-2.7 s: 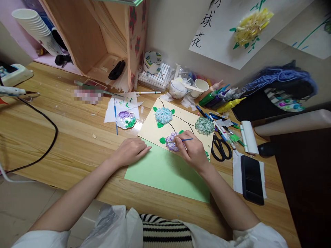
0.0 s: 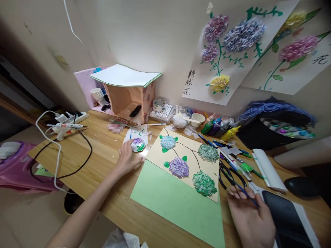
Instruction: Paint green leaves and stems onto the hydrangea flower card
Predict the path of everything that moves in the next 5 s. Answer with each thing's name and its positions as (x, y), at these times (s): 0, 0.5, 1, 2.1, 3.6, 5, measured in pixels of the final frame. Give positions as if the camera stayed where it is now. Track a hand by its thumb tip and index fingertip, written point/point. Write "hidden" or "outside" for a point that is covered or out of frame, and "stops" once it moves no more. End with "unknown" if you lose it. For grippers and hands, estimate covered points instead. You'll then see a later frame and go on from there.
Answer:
blue paintbrush: (242, 191) (250, 187) (263, 191) (275, 197) (232, 194) (220, 176)
cream hydrangea flower card: (184, 160) (184, 160) (168, 137) (182, 141) (187, 153) (187, 153)
flower-shaped paint palette: (138, 145) (138, 145) (138, 145) (138, 145) (137, 145) (197, 149)
left hand: (142, 156)/(136, 140) (157, 151)/(154, 149) (136, 145)/(133, 142) (149, 147)/(147, 145) (140, 152)/(134, 138) (189, 157)/(194, 140)
right hand: (253, 192)/(252, 198) (257, 191)/(258, 195) (277, 198)/(276, 206) (291, 206)/(287, 213) (243, 189)/(243, 201) (214, 172)/(205, 166)

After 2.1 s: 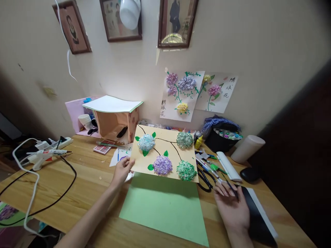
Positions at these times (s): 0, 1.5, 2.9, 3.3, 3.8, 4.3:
blue paintbrush: (228, 183) (204, 189) (191, 173) (214, 169) (199, 158) (197, 159)
cream hydrangea flower card: (164, 153) (170, 165) stops
flower-shaped paint palette: (124, 160) (126, 162) (173, 155) (168, 153) (146, 151) (145, 151)
left hand: (136, 160)/(135, 160) (128, 169)/(122, 157) (171, 165)/(171, 149) (166, 164)/(163, 148) (146, 162)/(138, 148) (146, 161)/(139, 148)
right hand: (236, 186)/(236, 192) (209, 182)/(211, 192) (187, 171)/(181, 168) (208, 165)/(203, 161) (198, 158)/(195, 159) (196, 159)/(193, 159)

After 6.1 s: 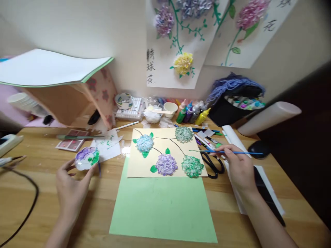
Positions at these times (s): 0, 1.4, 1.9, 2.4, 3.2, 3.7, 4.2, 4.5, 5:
blue paintbrush: (226, 152) (230, 164) (239, 164) (245, 170) (269, 175) (290, 182) (275, 184) (202, 182) (163, 164)
cream hydrangea flower card: (167, 152) (165, 153) (167, 166) (156, 183) (156, 189) (171, 174) (181, 174) (175, 171) (175, 171)
left hand: (96, 165)/(74, 158) (147, 129)/(146, 127) (152, 138)/(145, 142) (134, 171)/(131, 172) (125, 233)/(126, 214) (173, 224)/(167, 215) (203, 229)/(197, 223) (144, 199)/(132, 227) (121, 167)/(115, 181)
right hand: (223, 148)/(216, 150) (236, 163)/(232, 163) (245, 163)/(239, 162) (250, 168)/(242, 166) (274, 175)/(266, 173) (301, 185)/(291, 180) (270, 179)/(257, 175) (197, 177)/(188, 173) (161, 163)/(156, 161)

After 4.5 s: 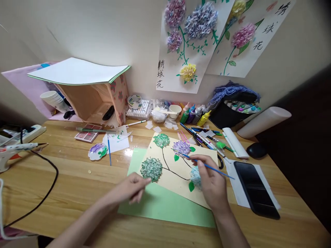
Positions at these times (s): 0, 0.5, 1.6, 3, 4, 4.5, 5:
blue paintbrush: (202, 164) (168, 154) (170, 161) (169, 159) (169, 159) (170, 158) (170, 156)
left hand: (152, 179)/(141, 201) (132, 155)/(126, 167) stops
right hand: (198, 160)/(191, 158) (167, 153)/(162, 151) (168, 159)/(162, 159) (167, 158)/(162, 157) (168, 157)/(162, 157) (169, 155)/(164, 157) (169, 154)/(164, 155)

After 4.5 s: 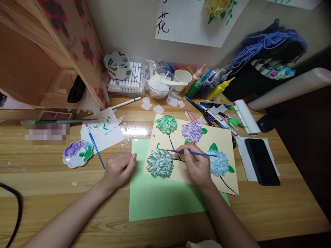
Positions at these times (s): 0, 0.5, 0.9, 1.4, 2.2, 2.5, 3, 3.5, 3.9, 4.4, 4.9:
blue paintbrush: (187, 152) (187, 149) (188, 148) (188, 149) (192, 152) (193, 152) (195, 151) (196, 147) (193, 145) (194, 145) (207, 152)
right hand: (185, 149)/(177, 151) (184, 147)/(177, 148) (185, 146)/(178, 147) (186, 147)/(178, 147) (188, 148)/(180, 151) (189, 148)/(182, 151) (192, 146)/(183, 151) (194, 142)/(185, 147) (193, 139)/(184, 145) (195, 141)/(185, 146) (206, 147)/(191, 142)

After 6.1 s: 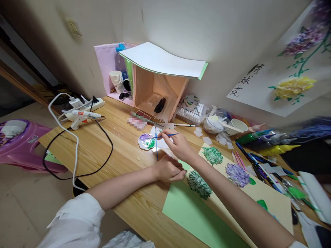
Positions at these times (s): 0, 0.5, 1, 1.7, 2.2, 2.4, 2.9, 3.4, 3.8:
blue paintbrush: (165, 136) (248, 184) (236, 180) (239, 181) (236, 178) (239, 179) (239, 181) (240, 177) (236, 175)
left hand: (185, 171)/(174, 175) (180, 156)/(174, 167) stops
right hand: (163, 134)/(159, 139) (247, 180)/(236, 180) (234, 177)/(226, 178) (239, 177)/(228, 180) (238, 176)/(228, 178) (241, 177)/(230, 179) (241, 176)/(230, 178) (238, 172)/(227, 173) (237, 172)/(226, 173)

